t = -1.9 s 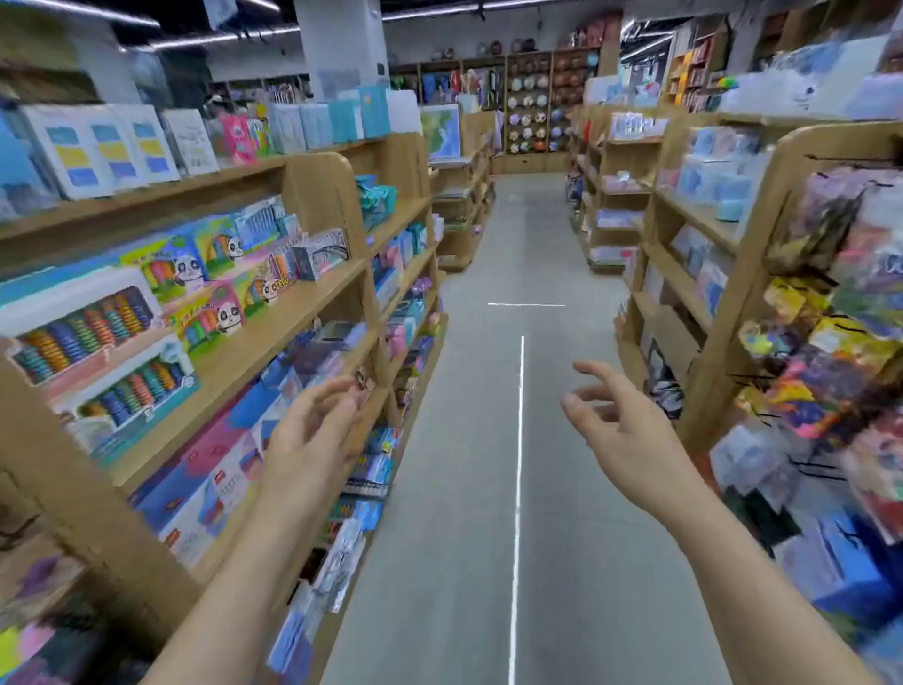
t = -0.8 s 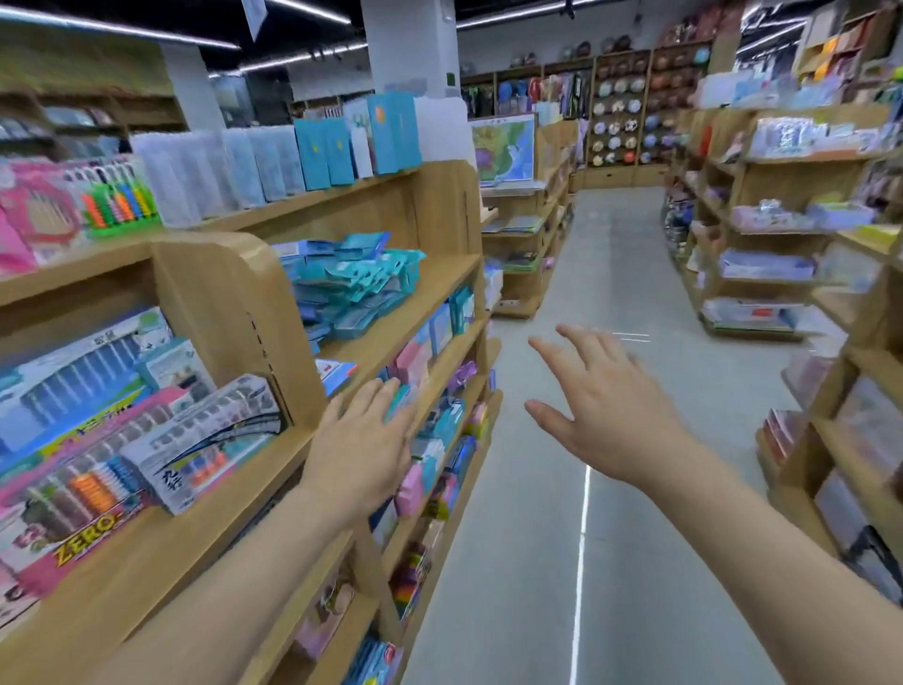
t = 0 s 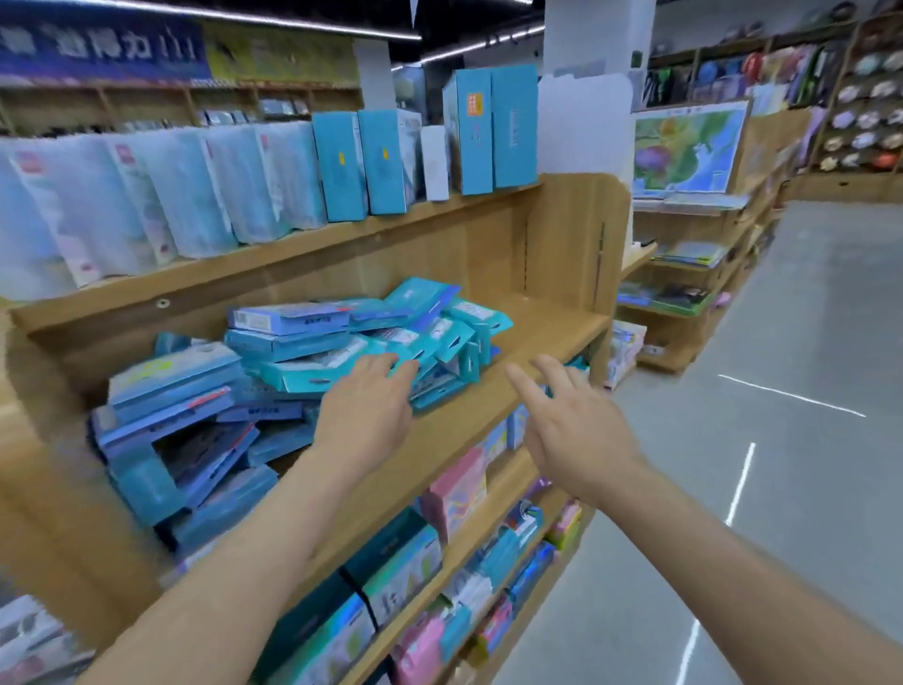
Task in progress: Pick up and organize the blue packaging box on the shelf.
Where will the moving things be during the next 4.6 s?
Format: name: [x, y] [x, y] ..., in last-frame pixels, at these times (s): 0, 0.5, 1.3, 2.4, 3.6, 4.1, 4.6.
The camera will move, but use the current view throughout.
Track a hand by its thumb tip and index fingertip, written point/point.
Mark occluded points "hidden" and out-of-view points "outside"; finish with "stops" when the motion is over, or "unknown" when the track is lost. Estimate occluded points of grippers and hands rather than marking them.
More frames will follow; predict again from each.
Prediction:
blue-tabbed Deli box with green circle window: [420, 299] [420, 299] [421, 292] [504, 288] [524, 276] [474, 294] [477, 283]
tall teal and white geometry box: hidden hidden hidden hidden hidden [455, 310] [483, 257]
left hand: [398, 394]/[410, 359] [406, 322]/[410, 295] [374, 280]/[395, 260] [499, 253]/[485, 270] [516, 341]/[500, 321] [490, 320]/[474, 327] [478, 243]/[475, 252]
right hand: [538, 430]/[510, 366] [445, 310]/[449, 288] [457, 282]/[447, 274] [535, 246]/[518, 265] [533, 272]/[529, 251] [483, 288]/[471, 274] [479, 283]/[467, 249]

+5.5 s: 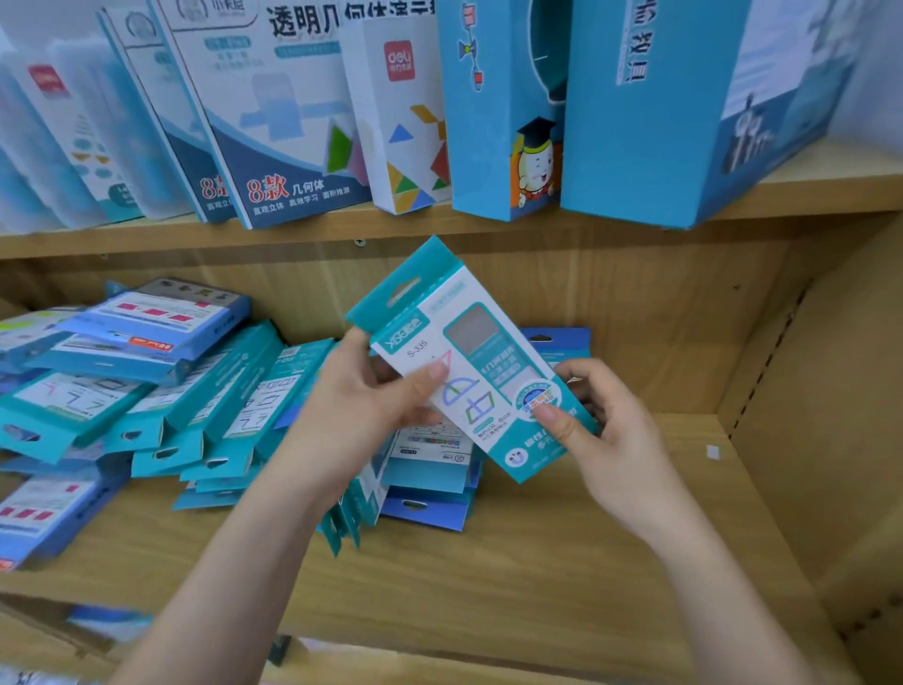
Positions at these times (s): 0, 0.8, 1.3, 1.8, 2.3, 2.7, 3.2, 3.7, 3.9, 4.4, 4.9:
blue-tabbed Deli box with green circle window: [562, 349] [562, 349] [562, 349] [562, 349] [562, 349] [562, 349] [562, 349] [562, 349] [562, 349] [543, 365] [541, 361]
tall teal and white geometry box: [473, 360] [652, 425] [716, 364] [714, 355] [721, 353] stops
light blue box with wireframe shapes: [430, 452] [430, 452] [430, 452] [430, 452] [430, 452] [442, 426] [510, 467] [537, 494] [580, 503] [652, 376] [622, 371]
left hand: [441, 355]/[430, 330] [625, 440]/[614, 412] [684, 379]/[661, 387] [634, 386]/[652, 379] [491, 487]/[518, 446] [445, 499]/[466, 475] [448, 436]/[422, 394] [518, 542]/[488, 463] [562, 572]/[544, 516] [569, 408]/[601, 360] [559, 404]/[583, 370]
right hand: [534, 406]/[542, 386] [679, 468]/[727, 398] [706, 428]/[742, 369] [697, 366]/[725, 297] [628, 371]/[636, 316] [522, 486]/[493, 425] [522, 453]/[509, 432] [546, 458]/[561, 421] [531, 524]/[592, 420] [615, 376]/[680, 336] [617, 383]/[643, 336]

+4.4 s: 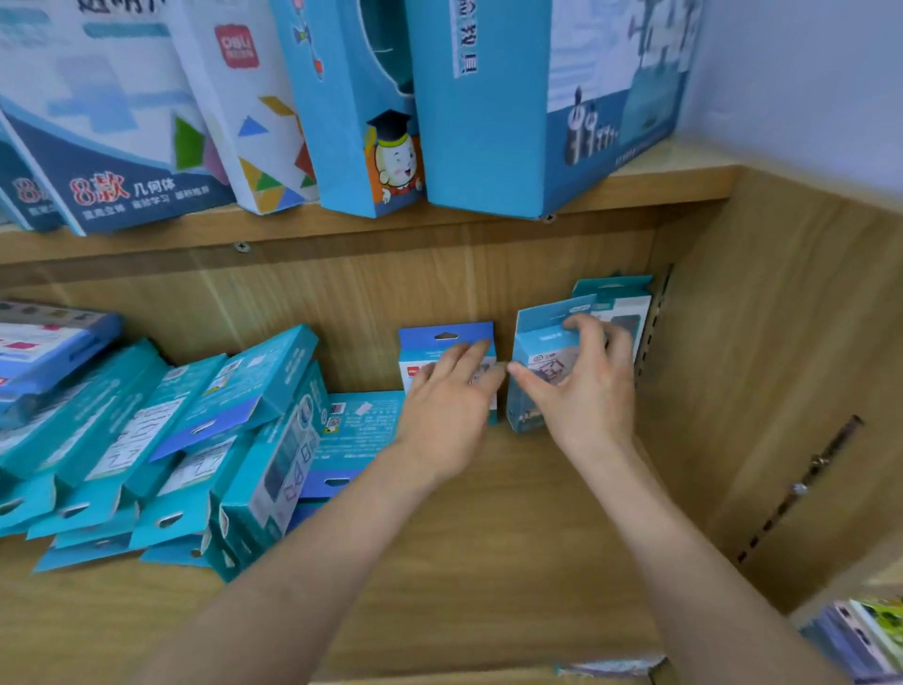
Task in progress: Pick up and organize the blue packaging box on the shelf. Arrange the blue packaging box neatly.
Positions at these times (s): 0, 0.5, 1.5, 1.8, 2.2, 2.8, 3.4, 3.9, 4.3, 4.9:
tall teal and white geometry box: [618, 314] [618, 314] [601, 330] stops
light blue box with wireframe shapes: [547, 363] [526, 360] [537, 359] [535, 356] [532, 357] [520, 364] stops
tall teal and white geometry box: hidden hidden hidden hidden hidden hidden [191, 541] [116, 415] outside outside
tall teal and white geometry box: [188, 491] [188, 491] [188, 491] [188, 491] [188, 491] [188, 491] [188, 491] [267, 471] [270, 449] [321, 454]
left hand: [475, 401]/[502, 351] [468, 398]/[489, 363] [508, 384]/[525, 323] [440, 388]/[441, 342] [430, 398]/[447, 341] [233, 495]/[243, 454] [151, 552]/[188, 474] [88, 414]/[88, 413] outside outside
right hand: [513, 366]/[568, 322] [521, 373]/[541, 325] [598, 336]/[598, 289] [560, 361]/[561, 310] [552, 363]/[556, 319] [376, 444]/[366, 421] [181, 496]/[240, 436] [284, 478]/[274, 442] [285, 465]/[318, 399] [331, 487]/[362, 425]

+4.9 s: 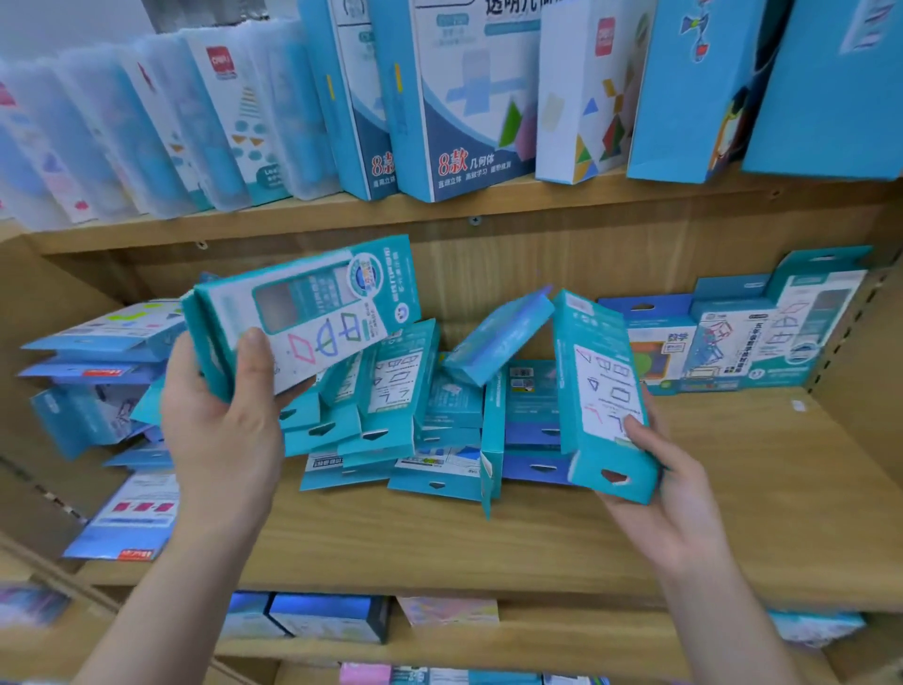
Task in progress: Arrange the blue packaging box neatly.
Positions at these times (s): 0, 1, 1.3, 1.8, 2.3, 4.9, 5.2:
tall teal and white geometry box: [308, 316] [397, 313] [333, 290] [370, 318] [649, 391] [829, 333] [844, 334]
tall teal and white geometry box: [604, 395] [535, 378] [517, 337] [605, 322] [840, 381] outside outside
left hand: [249, 319]/[258, 324] [362, 282]/[337, 261] [222, 233]/[200, 217] [259, 213]/[272, 162] [622, 324]/[629, 256] [782, 381]/[764, 367] [794, 347]/[767, 332]
right hand: [620, 423]/[619, 376] [553, 420]/[551, 355] [509, 358]/[526, 324] [621, 264]/[596, 293] [847, 357]/[864, 324] outside outside/[900, 356]

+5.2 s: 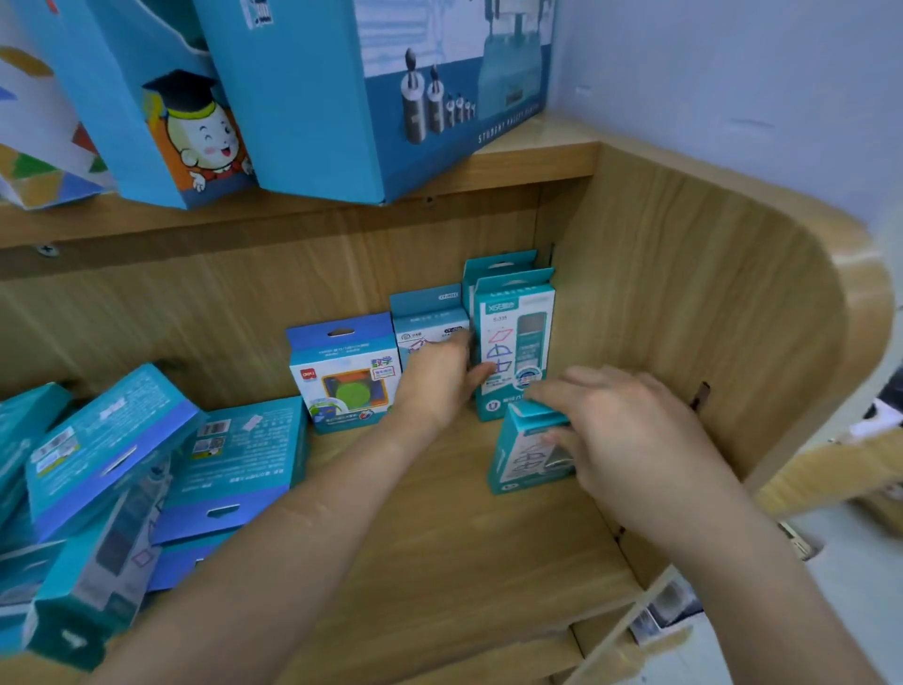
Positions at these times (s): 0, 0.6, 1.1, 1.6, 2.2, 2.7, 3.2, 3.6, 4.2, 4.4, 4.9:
tall teal and white geometry box: [514, 346] [511, 324] [498, 279] stops
tall teal and white geometry box: [536, 446] [526, 413] [518, 399] [505, 358] [496, 343] [505, 351] [518, 351] stops
blue-tabbed Deli box with green circle window: [183, 561] [183, 561] [183, 561] [183, 561] [183, 561] [183, 561] [183, 561] [183, 561] [183, 561] [233, 551] outside
blue-tabbed Deli box with teal printed back: [236, 468] [236, 468] [236, 468] [236, 468] [236, 468] [236, 468] [236, 468] [236, 468] [236, 468] [236, 468] [278, 520]
left hand: [489, 358]/[469, 344] [476, 361]/[495, 276] [509, 408]/[503, 381] [490, 353]/[477, 335] [486, 356]/[471, 329] [486, 367]/[467, 328] [380, 472]/[404, 454] [258, 569]/[267, 493] [211, 601]/[215, 586] [205, 602]/[215, 576] [57, 617]/[70, 601]
right hand: [538, 423]/[514, 383] [519, 402]/[529, 328] [540, 386]/[551, 304] [523, 420]/[532, 342] [504, 338]/[508, 262] [498, 345]/[496, 263] [500, 372]/[495, 302] [384, 496]/[368, 421] [311, 566]/[271, 496] [311, 550]/[258, 499] [328, 580]/[263, 561]

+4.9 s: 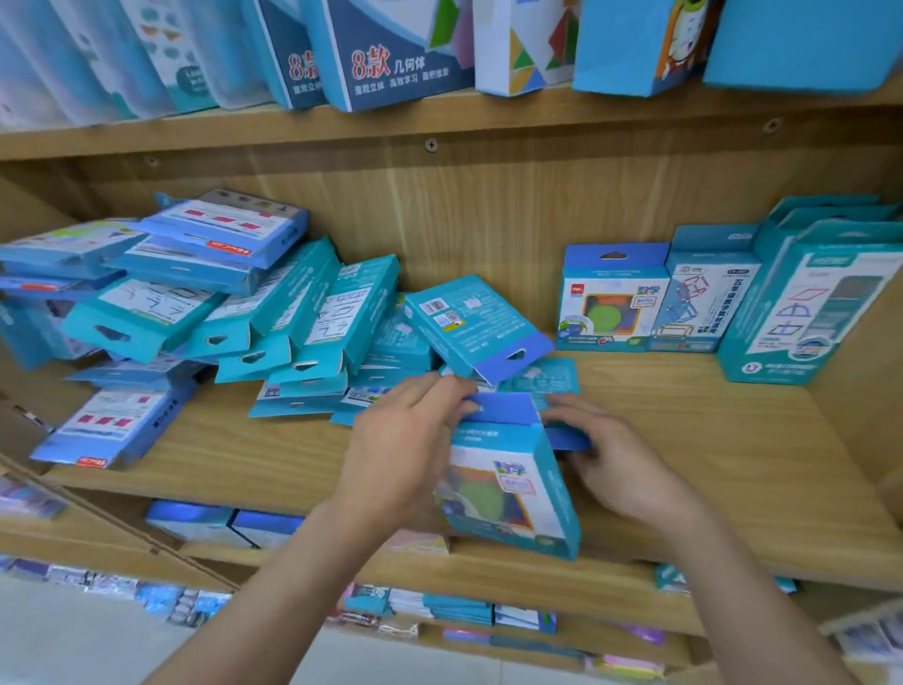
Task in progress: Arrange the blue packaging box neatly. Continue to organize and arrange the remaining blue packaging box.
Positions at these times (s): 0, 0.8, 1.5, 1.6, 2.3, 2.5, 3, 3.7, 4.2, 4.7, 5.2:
blue-tabbed Deli box with green circle window: [477, 328] [477, 328] [477, 328] [576, 361] [541, 347] [508, 364] [492, 397] [488, 396] [617, 319] [597, 335] [612, 329]
blue-tabbed Deli box with green circle window: [505, 476] [566, 467] [721, 455] [746, 439] [762, 394] [729, 388] [608, 323] [606, 307] [611, 286] [617, 265] [617, 265]
blue-tabbed Deli box with teal printed back: [547, 398] [545, 419] [543, 440] stops
left hand: [466, 396]/[471, 389] [538, 392]/[508, 364] [641, 400]/[626, 357] [596, 430]/[604, 366] [513, 315]/[508, 352] [474, 326]/[480, 358] [441, 361]/[480, 379] [438, 355]/[458, 362] [604, 265]/[599, 268] [596, 337]/[577, 289] [592, 353]/[564, 290]
right hand: [582, 459]/[533, 426] [624, 434]/[616, 419] [765, 431]/[740, 397] [789, 420]/[773, 387] [813, 374]/[821, 352] [769, 368]/[773, 344] [625, 304]/[634, 287] [628, 321]/[653, 247] [641, 342]/[656, 300] [633, 349]/[655, 305] [662, 341]/[672, 287]

